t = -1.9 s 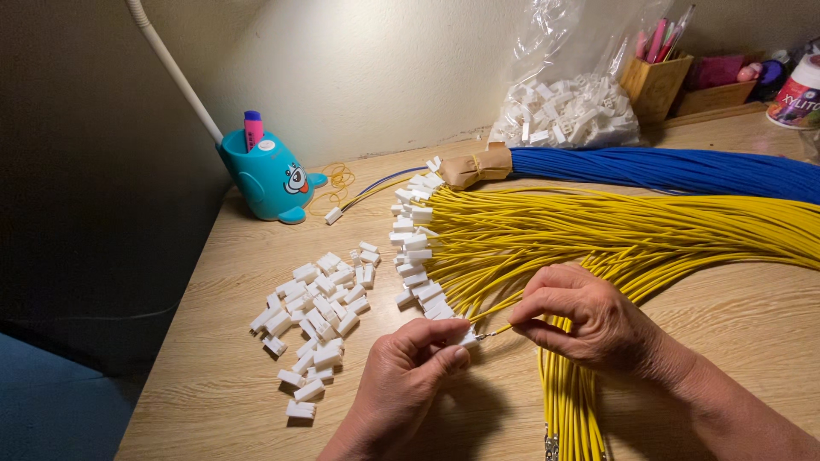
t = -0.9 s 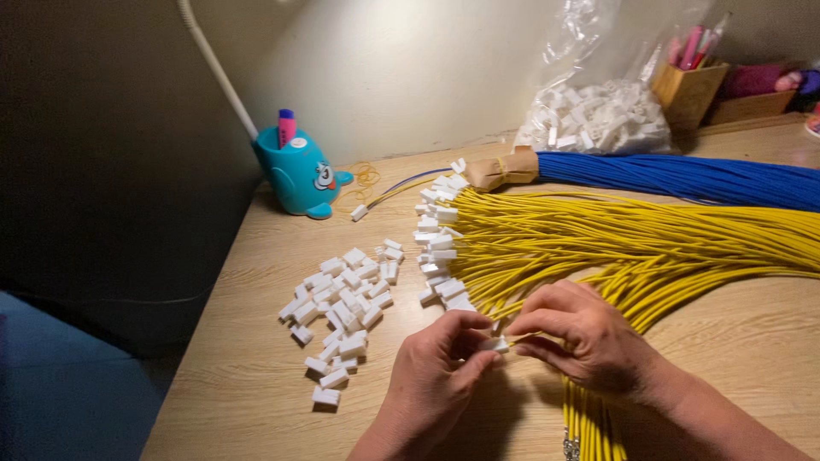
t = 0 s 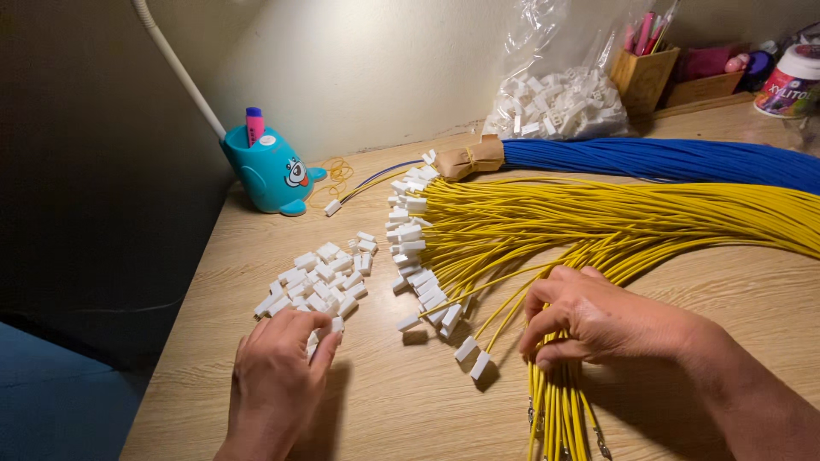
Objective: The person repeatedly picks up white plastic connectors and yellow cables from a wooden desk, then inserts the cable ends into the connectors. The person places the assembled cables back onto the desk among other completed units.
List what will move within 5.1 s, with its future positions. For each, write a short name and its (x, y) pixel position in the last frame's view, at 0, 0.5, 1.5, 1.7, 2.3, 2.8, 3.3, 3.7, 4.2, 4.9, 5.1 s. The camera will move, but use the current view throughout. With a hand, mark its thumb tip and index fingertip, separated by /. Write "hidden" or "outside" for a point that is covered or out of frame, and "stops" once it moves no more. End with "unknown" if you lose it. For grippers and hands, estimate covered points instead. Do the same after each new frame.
white plastic connector: hidden (508, 339) (453, 303) (455, 307) (443, 300) (438, 298) (442, 298) (442, 296) (444, 298) (445, 297) (456, 305)
yellow cable: (532, 365) (530, 324) (494, 293) (490, 300) (492, 290) (481, 307) (484, 299) (482, 299) (485, 297) (483, 299) (482, 305)
left hand: (336, 338)/(328, 328) (508, 349)/(498, 339) (448, 309)/(446, 306) (450, 315)/(447, 309) (438, 293)/(451, 301) (426, 290)/(430, 289) (431, 291)/(441, 295) (428, 291)/(436, 294) (431, 295)/(437, 292) (432, 295)/(440, 297) (448, 302)/(445, 306)
right hand: (536, 371)/(529, 367) (537, 320)/(515, 322) (504, 297)/(490, 289) (493, 299)/(499, 299) (496, 294)/(498, 289) (483, 310)/(483, 303) (487, 303)/(484, 295) (489, 303)/(487, 296) (491, 301)/(489, 291) (490, 306)/(488, 297) (487, 310)/(487, 300)

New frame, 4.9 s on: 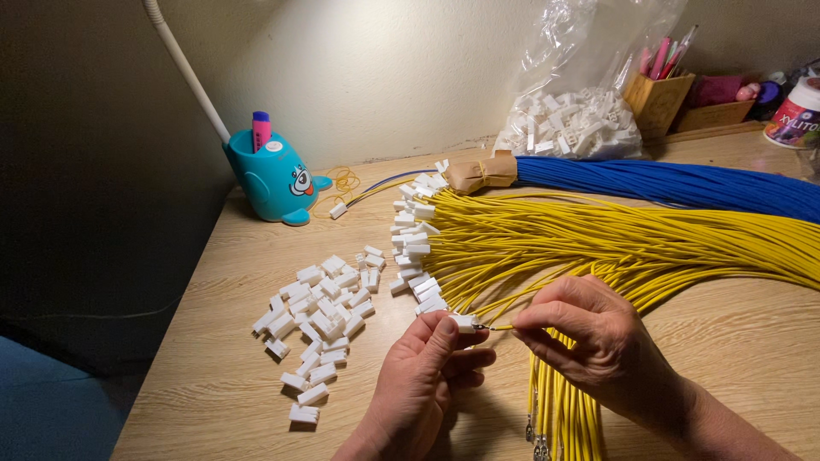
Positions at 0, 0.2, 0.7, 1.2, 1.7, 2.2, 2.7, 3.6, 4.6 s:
white plastic connector: (463, 323) (474, 331) (474, 337) (463, 360) (463, 360) (463, 360) hidden hidden hidden
white plastic connector: (304, 415) (304, 415) (304, 415) (304, 415) (304, 415) (318, 413) (472, 318) (479, 332) (469, 368)
yellow cable: (506, 328) (502, 333) (496, 342) (482, 331) (482, 331) (482, 331) hidden hidden hidden
yellow cable: hidden hidden hidden (534, 387) (523, 394) (509, 370) (524, 314) (508, 334) (496, 338)
left hand: (450, 321)/(457, 322) (467, 329)/(463, 332) (470, 338)/(466, 335) (437, 320)/(427, 305) (291, 430)/(301, 394) (318, 421)/(307, 419) (467, 310)/(473, 297) (479, 338)/(478, 321) (364, 319)/(361, 289)
right hand: (517, 337)/(516, 328) (514, 342)/(515, 331) (500, 348)/(504, 345) (532, 343)/(521, 337) (515, 386)/(523, 386) (513, 363)/(507, 361) (538, 321)/(536, 319) (516, 337)/(521, 334) (529, 352)/(531, 351)

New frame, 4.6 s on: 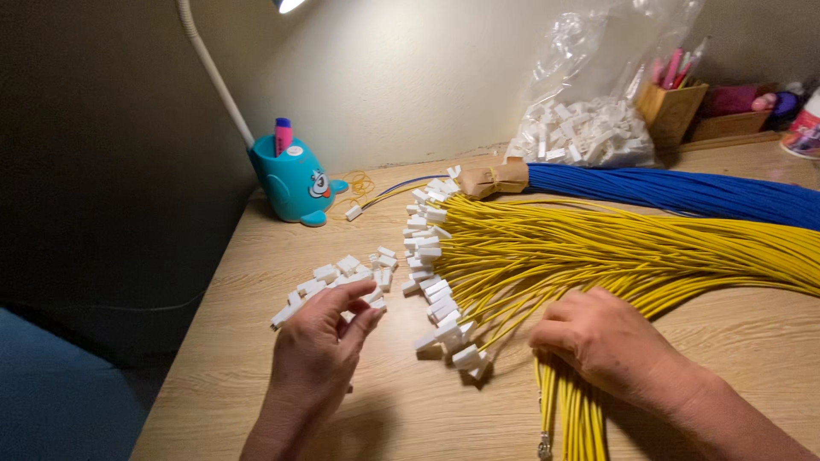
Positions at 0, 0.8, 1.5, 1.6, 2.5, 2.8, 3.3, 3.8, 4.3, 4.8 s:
white plastic connector: hidden hidden (471, 322) (471, 326) (478, 325) (480, 324) (482, 328) (493, 337) (492, 331) (483, 368)
yellow cable: (538, 365) (530, 318) (524, 325) (524, 325) (525, 320) (525, 321) (522, 326) (512, 337) (508, 334) (501, 332)
left hand: (377, 313)/(375, 285) (344, 384)/(343, 387) (469, 315)/(468, 304) (460, 313)/(461, 308) (477, 326)/(472, 311) (475, 327)/(472, 312) (487, 334)/(477, 317) (497, 346)/(487, 334) (494, 340)/(489, 322) (349, 370)/(354, 343)
right hand: (537, 351)/(539, 350) (540, 319)/(531, 314) (534, 328)/(529, 322) (534, 326)/(529, 321) (534, 324)/(534, 321) (535, 325)/(534, 322) (530, 329)/(537, 330) (519, 339)/(516, 334) (511, 342)/(511, 330) (562, 382)/(541, 406)

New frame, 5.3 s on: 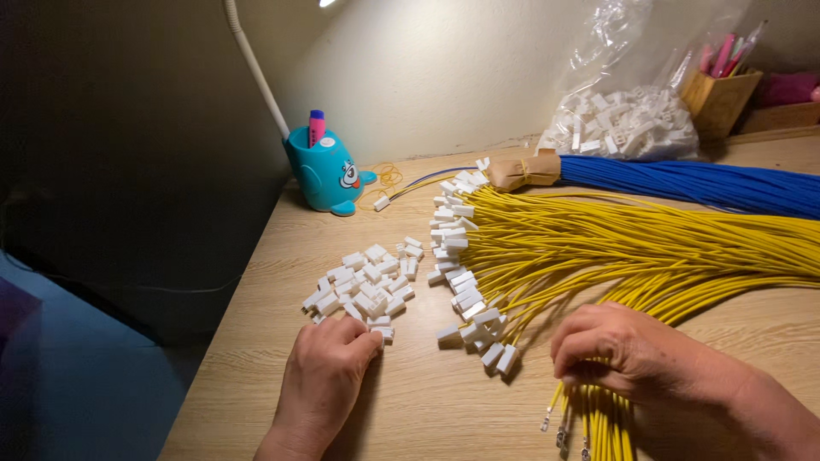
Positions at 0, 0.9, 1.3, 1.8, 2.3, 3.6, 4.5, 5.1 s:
white plastic connector: hidden (421, 319) (497, 305) (494, 304) (496, 313) (504, 323) (509, 325) (518, 333)
yellow cable: (560, 388) (547, 327) (556, 304) (555, 311) (553, 311) (540, 324) (531, 331) (534, 334)
left hand: (367, 348)/(369, 353) (421, 321)/(428, 307) (494, 303)/(501, 286) (483, 300)/(493, 310) (483, 302)/(490, 319) (491, 310)/(497, 328) (497, 309)/(498, 329) (506, 315)/(511, 333)
right hand: (557, 381)/(563, 379) (560, 329)/(557, 324) (573, 310)/(563, 300) (570, 316)/(565, 308) (570, 319)/(566, 306) (557, 324)/(552, 317) (541, 328)/(545, 328) (537, 336)/(542, 335)

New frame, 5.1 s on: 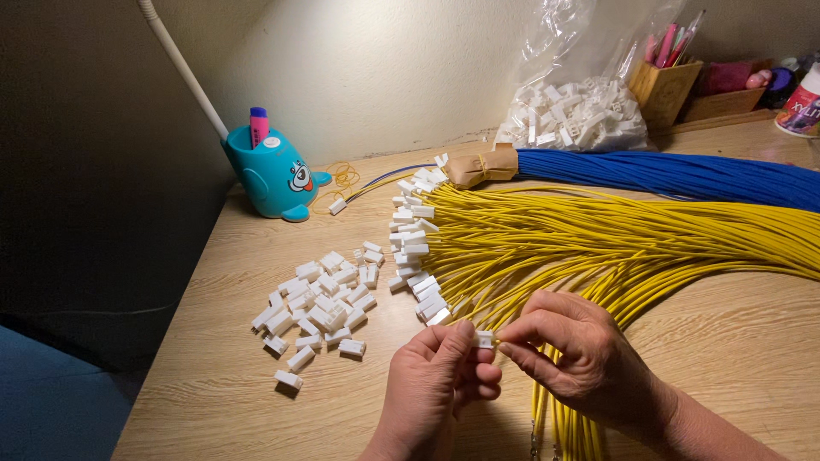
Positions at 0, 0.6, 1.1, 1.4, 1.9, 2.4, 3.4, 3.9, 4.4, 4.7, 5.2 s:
white plastic connector: (482, 339) (474, 361) hidden hidden hidden hidden hidden hidden hidden hidden hidden
white plastic connector: (352, 347) (352, 347) (495, 385) (487, 358) (482, 355) (483, 354) (482, 353) (483, 353) (482, 353) (483, 354) (475, 364)
yellow cable: hidden (533, 394) (533, 399) (532, 395) (517, 338) (526, 339) (504, 347) (502, 350) (500, 350) (496, 354) (498, 327)
left hand: (468, 322)/(474, 340) (353, 353)/(364, 347) (497, 395)/(504, 382) (491, 368)/(495, 357) (488, 370)/(487, 351) (485, 367)/(488, 347) (485, 362)/(488, 347) (486, 360)/(491, 350) (486, 357)/(492, 352) (486, 359)/(492, 350) (346, 335)/(343, 310)
right hand: (499, 346)/(504, 344) (523, 390)/(521, 381) (522, 387)/(541, 389) (532, 382)/(544, 383) (532, 336)/(513, 327) (543, 339)/(535, 333) (513, 350)/(515, 347) (511, 356)/(510, 351) (507, 354)/(506, 354) (500, 359)/(499, 354) (539, 394)/(549, 395)

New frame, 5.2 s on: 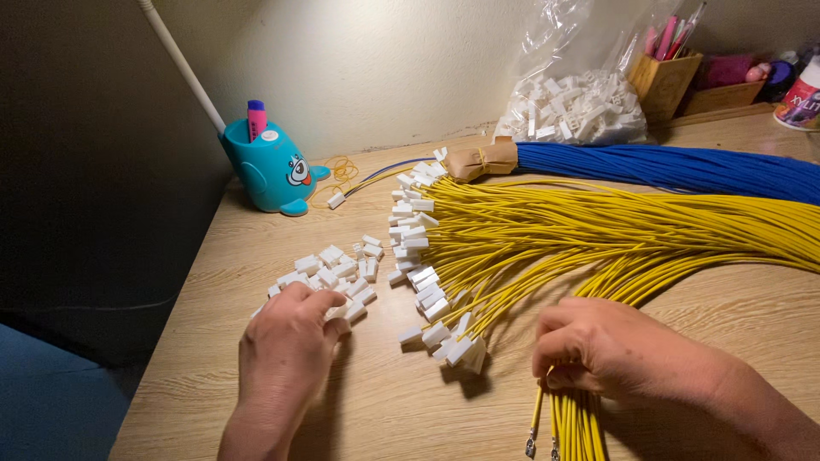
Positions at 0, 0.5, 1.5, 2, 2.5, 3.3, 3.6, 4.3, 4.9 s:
white plastic connector: (284, 374) (284, 376) (483, 350) (467, 331) (471, 329) (474, 331) (474, 332) (482, 339) (480, 341)
yellow cable: (539, 394) (542, 400) (537, 420) (517, 324) (511, 322) (510, 321) (509, 326) (503, 335) (498, 340)
left hand: (344, 327)/(341, 302) (291, 390)/(288, 373) (492, 364)/(491, 337) (474, 348)/(474, 317) (467, 342)/(471, 314) (467, 345)/(473, 321) (469, 345)/(473, 321) (479, 354)/(470, 325) (479, 355)/(468, 325)
right hand: (537, 384)/(547, 385) (538, 380)/(562, 389) (538, 414)/(557, 406) (531, 328)/(527, 327) (520, 323)/(520, 317) (521, 326)/(519, 320) (521, 326)/(520, 321) (508, 335)/(513, 333) (502, 344)/(503, 341)

